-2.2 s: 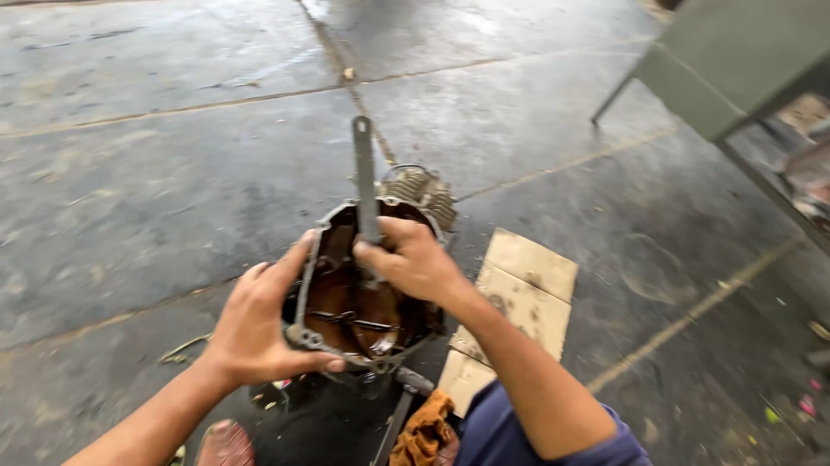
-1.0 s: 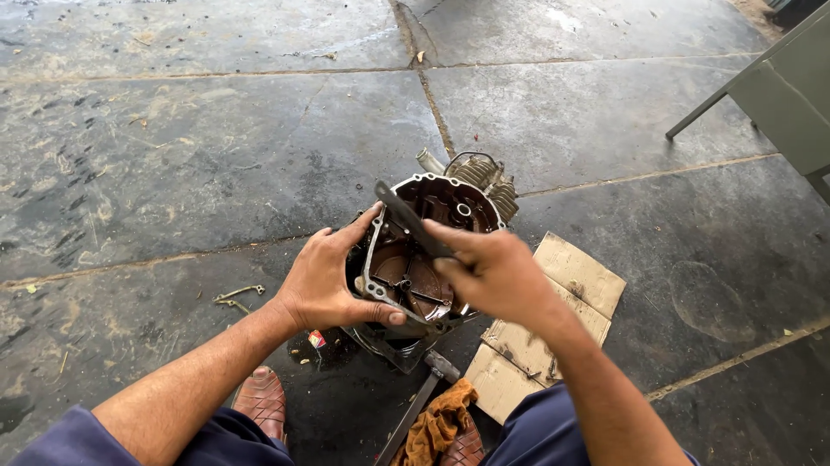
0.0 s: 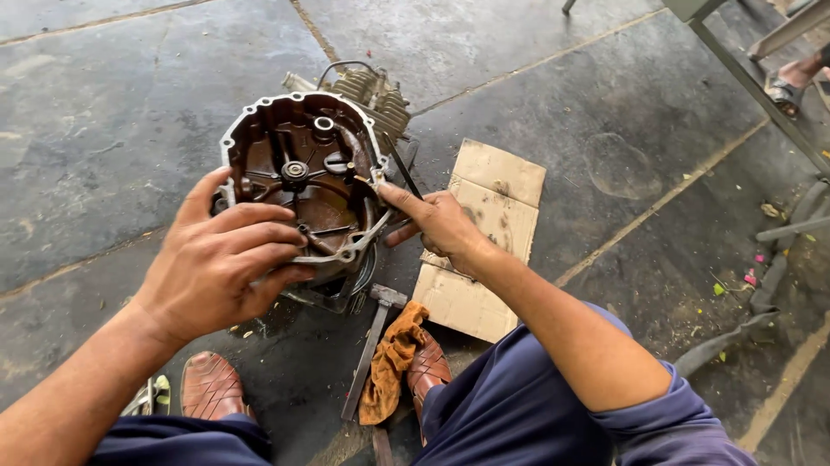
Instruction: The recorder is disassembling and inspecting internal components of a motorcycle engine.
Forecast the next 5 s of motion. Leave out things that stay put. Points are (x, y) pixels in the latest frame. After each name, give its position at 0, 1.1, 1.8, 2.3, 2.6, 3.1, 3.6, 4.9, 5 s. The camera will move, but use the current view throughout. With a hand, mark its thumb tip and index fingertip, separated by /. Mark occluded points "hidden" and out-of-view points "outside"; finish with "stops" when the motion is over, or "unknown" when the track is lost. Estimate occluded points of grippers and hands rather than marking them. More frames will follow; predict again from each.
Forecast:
metal engine side cover: (305, 179) (551, 172) (461, 277) (471, 283) stops
flat steel scraper blade: (403, 175) (634, 183) (504, 290) (507, 304) (509, 313) stops
orange rag: (392, 362) (392, 362) (392, 362) (392, 362) (392, 362) (392, 362) (466, 319) (386, 382) (380, 395)
left hand: (301, 268)/(292, 257) (102, 210)/(117, 194) (20, 270)/(38, 268) unknown
right hand: (382, 196)/(390, 221) (594, 207)/(597, 214) (481, 313)/(486, 319) (474, 303)/(474, 306) (509, 311)/(513, 309) (485, 374)/(485, 364) (454, 340)/(448, 332) (597, 288)/(603, 286) (600, 279)/(608, 278)

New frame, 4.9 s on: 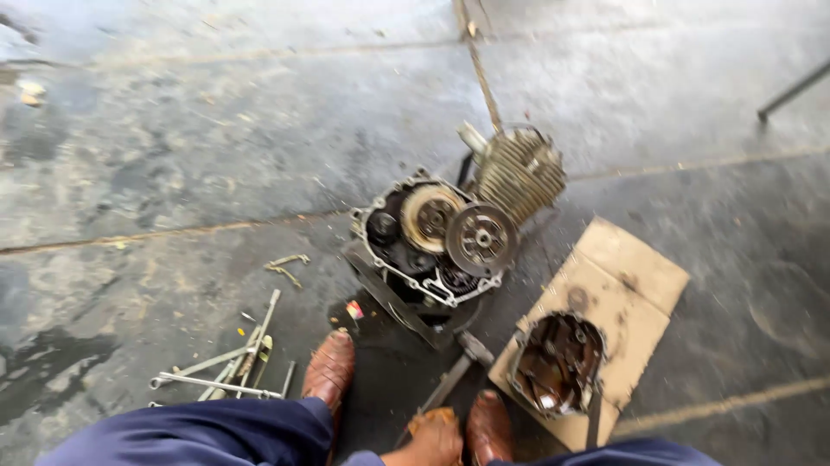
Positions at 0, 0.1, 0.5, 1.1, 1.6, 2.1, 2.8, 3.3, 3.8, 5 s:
T-handle wrench: hidden hidden hidden (764, 341) (572, 250) (560, 234) (538, 238) (535, 242) (519, 231) (542, 226)
left hand: outside/(451, 450) outside/(444, 463) (506, 427)/(488, 422) (479, 283)/(470, 178) (479, 274)/(467, 191) (483, 276)/(468, 193) (479, 275)/(465, 192) (484, 283)/(466, 189) (490, 278)/(465, 189) (492, 267)/(465, 187)
right hand: (713, 424)/(724, 425) (721, 415)/(733, 419) (757, 426)/(766, 438) outside (724, 236)/(640, 248) (736, 199)/(664, 221) (663, 218)/(577, 237) (654, 195)/(579, 276) (595, 191)/(537, 232) (629, 209)/(566, 201)

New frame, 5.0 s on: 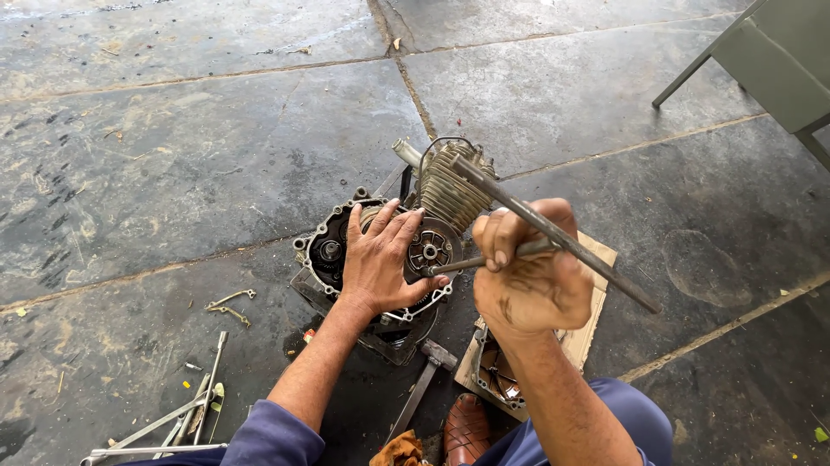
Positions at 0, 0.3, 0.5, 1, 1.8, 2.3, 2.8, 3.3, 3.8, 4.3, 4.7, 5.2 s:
T-handle wrench: (499, 256) (491, 257) (488, 256) (548, 234) (533, 215) (529, 222) (516, 236) (526, 231) (542, 233) (538, 236) (524, 237) (566, 228)
right hand: (574, 228)/(517, 225) (564, 198)/(508, 249) (554, 188)/(505, 231) (703, 197)/(598, 224) (672, 204)/(593, 186) (648, 172)/(572, 183) (620, 160)/(562, 230) (610, 237)/(570, 190) (577, 181)/(524, 217) (608, 244)/(554, 205) (583, 175)/(527, 230) (750, 236)/(648, 278)

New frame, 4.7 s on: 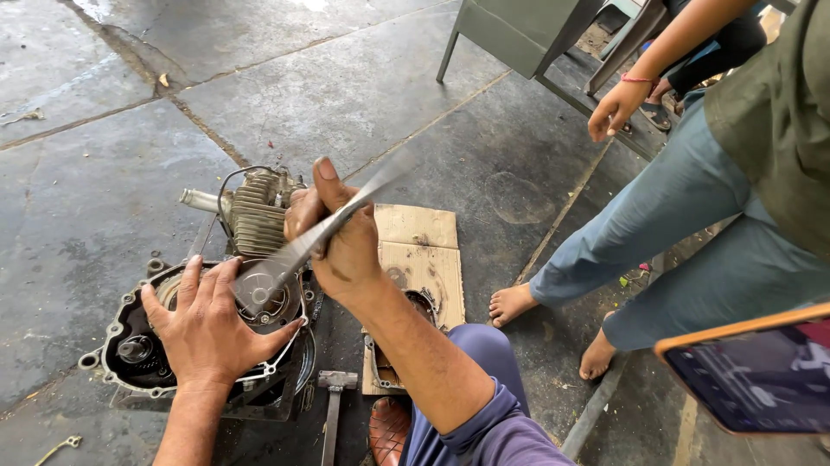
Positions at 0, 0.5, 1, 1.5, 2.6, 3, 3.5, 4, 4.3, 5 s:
T-handle wrench: (309, 249) (339, 225) (328, 235) (274, 254) (270, 243) (269, 246) (268, 242) (279, 245) (276, 243) (275, 257)
left hand: (302, 322)/(233, 264) (295, 323)/(219, 258) (291, 328)/(219, 260) (295, 327)/(217, 259) (291, 336)/(223, 264) outside (112, 280)/(63, 230) (0, 266)/outside (148, 296)/(62, 233) (308, 344)/(235, 260)
right hand: (333, 171)/(311, 239) (469, 176)/(413, 242) (400, 153)/(339, 208) (363, 180)/(326, 260) (327, 165)/(282, 185) (309, 175)/(262, 184) (307, 174)/(262, 184) (312, 180)/(268, 187) (305, 181)/(262, 186) (313, 200)/(267, 199)

